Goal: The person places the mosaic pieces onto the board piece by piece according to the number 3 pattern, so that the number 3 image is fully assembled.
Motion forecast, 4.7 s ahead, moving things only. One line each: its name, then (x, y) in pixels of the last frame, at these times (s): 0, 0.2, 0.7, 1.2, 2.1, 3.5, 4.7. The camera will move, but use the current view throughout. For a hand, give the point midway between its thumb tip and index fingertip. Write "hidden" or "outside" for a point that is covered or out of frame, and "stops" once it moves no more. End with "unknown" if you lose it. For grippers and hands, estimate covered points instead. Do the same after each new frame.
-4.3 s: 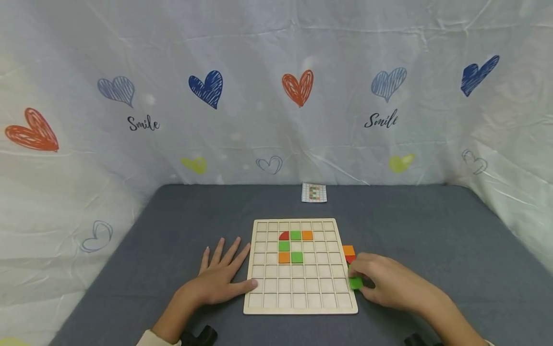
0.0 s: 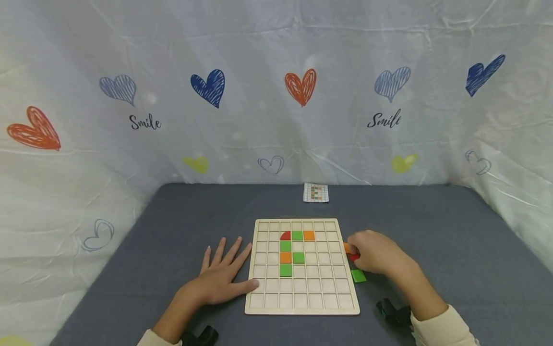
red quarter-circle tile: (354, 257) (354, 258) (344, 265) (320, 280) (285, 284) stops
right hand: (359, 259) (358, 261) (347, 268) (324, 283) (284, 289) (348, 258) (349, 260)

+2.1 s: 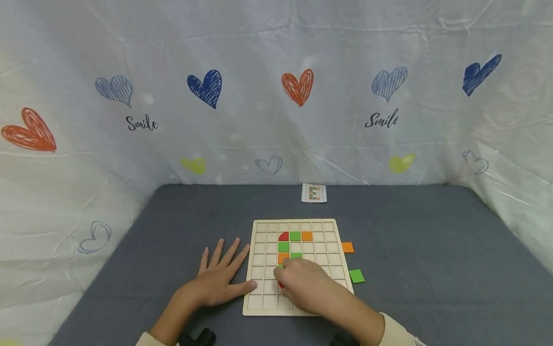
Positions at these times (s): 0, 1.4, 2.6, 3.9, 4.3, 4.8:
green square tile: (357, 276) (357, 276) (355, 269) (340, 266) (319, 283) (303, 286)
right hand: (281, 290) (346, 258) (347, 260) (343, 271) (319, 286) (301, 289)

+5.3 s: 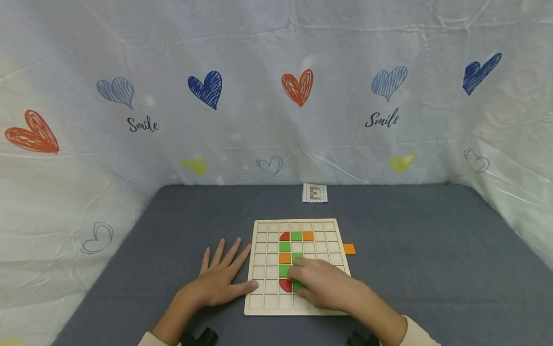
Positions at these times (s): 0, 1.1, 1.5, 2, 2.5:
orange square tile: (349, 249) (348, 249) (350, 251) (342, 259) (330, 282)
right hand: (295, 289) (347, 253) (347, 251) (341, 262) (333, 282)

